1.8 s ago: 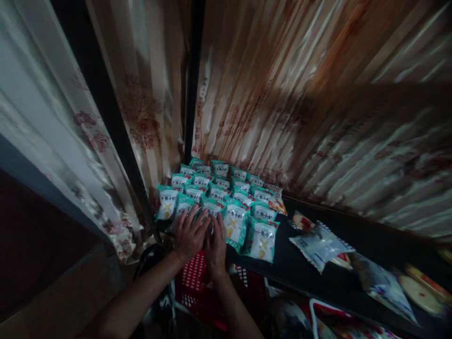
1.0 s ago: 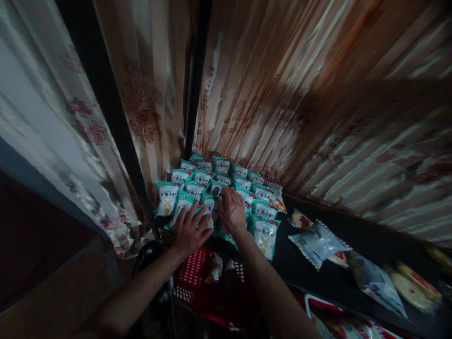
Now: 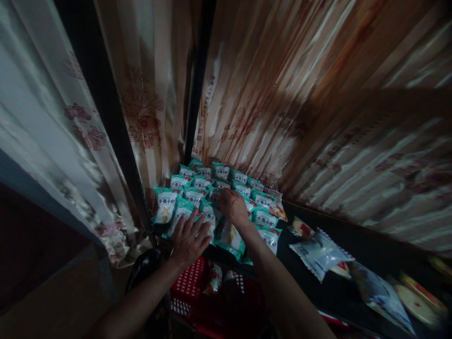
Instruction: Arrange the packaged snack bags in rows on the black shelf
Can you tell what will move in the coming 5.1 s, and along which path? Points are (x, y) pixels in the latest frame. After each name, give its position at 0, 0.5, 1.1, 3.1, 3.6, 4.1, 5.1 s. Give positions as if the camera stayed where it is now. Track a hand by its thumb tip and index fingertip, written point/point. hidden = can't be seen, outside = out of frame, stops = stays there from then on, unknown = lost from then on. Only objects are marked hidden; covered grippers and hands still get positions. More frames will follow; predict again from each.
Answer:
right hand: (221, 196)/(219, 191) (218, 193)/(216, 189) (219, 186)/(215, 187) unknown

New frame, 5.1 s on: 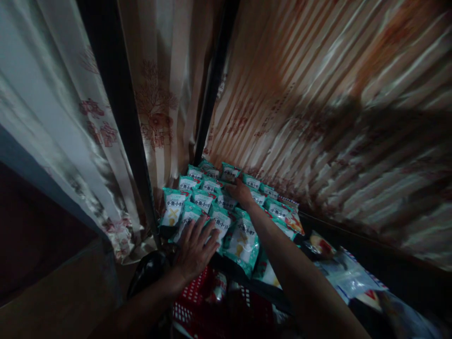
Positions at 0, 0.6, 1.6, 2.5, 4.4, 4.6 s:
teal and white snack bag: (275, 262) (280, 261) (282, 280) stops
left hand: (217, 246)/(219, 233) (219, 249)/(221, 235) (229, 262)/(234, 243) (229, 256)/(236, 239) (228, 242)/(230, 225) (228, 242)/(229, 225)
right hand: (228, 187)/(229, 181) (271, 238)/(269, 225) (241, 264)/(247, 247) (252, 235)/(259, 226) (264, 197)/(252, 198) (268, 196)/(253, 197)

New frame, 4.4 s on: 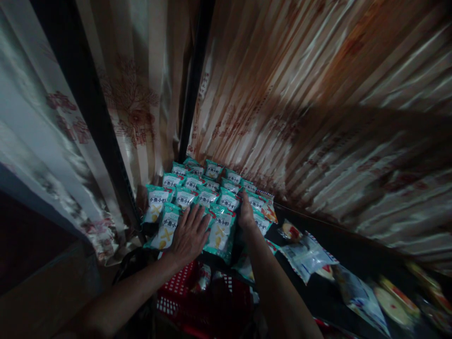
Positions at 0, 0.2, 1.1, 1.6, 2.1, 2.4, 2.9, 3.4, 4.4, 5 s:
teal and white snack bag: (167, 228) (167, 228) (167, 228) (167, 228) (167, 228) (167, 228) (167, 228) (167, 228) (168, 226) (177, 216)
teal and white snack bag: (196, 221) (197, 221) (197, 220) (196, 221) (196, 221) (199, 222) (198, 228) (194, 234) (199, 226) (199, 227)
left hand: (209, 233)/(211, 217) (209, 233)/(211, 217) (209, 232)/(212, 216) (208, 232)/(211, 217) (208, 232)/(211, 218) (209, 232)/(212, 218) (196, 220)/(204, 215) (187, 213)/(196, 212) (172, 239)/(160, 222) (182, 228)/(171, 209)
right hand: (243, 190)/(233, 191) (247, 189)/(234, 190) (245, 182)/(235, 183) (243, 182)/(234, 183) (242, 179)/(238, 179) (243, 184)/(241, 179) (192, 264)/(183, 265) (174, 263)/(167, 250) (188, 255)/(180, 244) (195, 258)/(185, 249)

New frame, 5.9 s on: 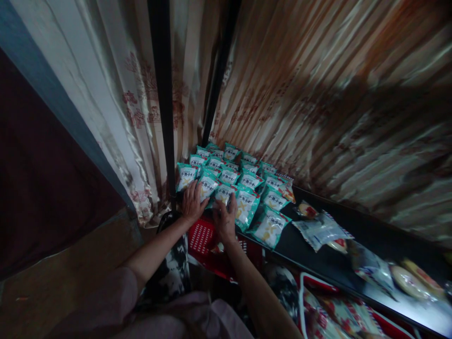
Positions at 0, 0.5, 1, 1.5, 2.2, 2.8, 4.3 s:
left hand: (208, 198)/(201, 182) (213, 200)/(200, 183) (206, 198)/(200, 184) (208, 200)/(202, 185) (203, 200)/(199, 186) (188, 201)/(195, 193) (190, 198)/(196, 191)
right hand: (218, 210)/(215, 200) (219, 213)/(218, 204) (218, 213)/(217, 203) (218, 211)/(217, 201) (212, 213)/(209, 199) (205, 210)/(202, 198) (205, 208)/(204, 194)

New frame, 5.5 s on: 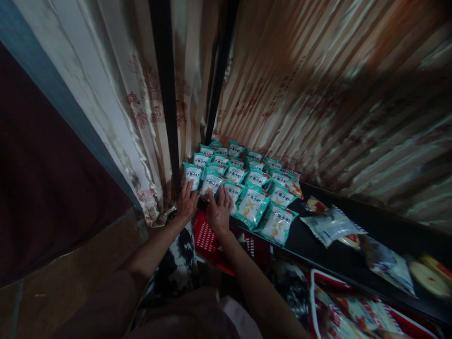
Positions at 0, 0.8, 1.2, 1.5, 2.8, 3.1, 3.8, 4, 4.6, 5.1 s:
right hand: (210, 206)/(208, 191) (210, 206)/(209, 191) (211, 206)/(210, 191) (213, 202)/(210, 190) (212, 187)/(210, 178) (211, 185)/(208, 178) (209, 186)/(204, 182) stops

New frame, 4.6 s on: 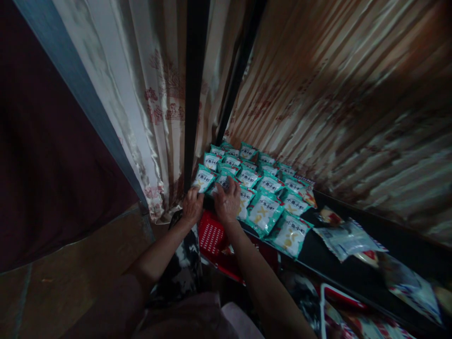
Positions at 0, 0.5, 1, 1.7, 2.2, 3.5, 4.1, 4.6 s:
left hand: (202, 197)/(204, 196) (201, 198)/(202, 198) (201, 200)/(205, 195) (203, 199)/(208, 192) (208, 188)/(212, 178) (205, 183)/(198, 172) (210, 185)/(204, 173) (220, 200)/(222, 187)
right hand: (217, 192)/(216, 184) (219, 190)/(217, 184) (217, 189)/(214, 180) (219, 196)/(216, 183) (220, 196)/(216, 184) (216, 194)/(214, 183) (217, 196)/(215, 185) (229, 199)/(230, 185)

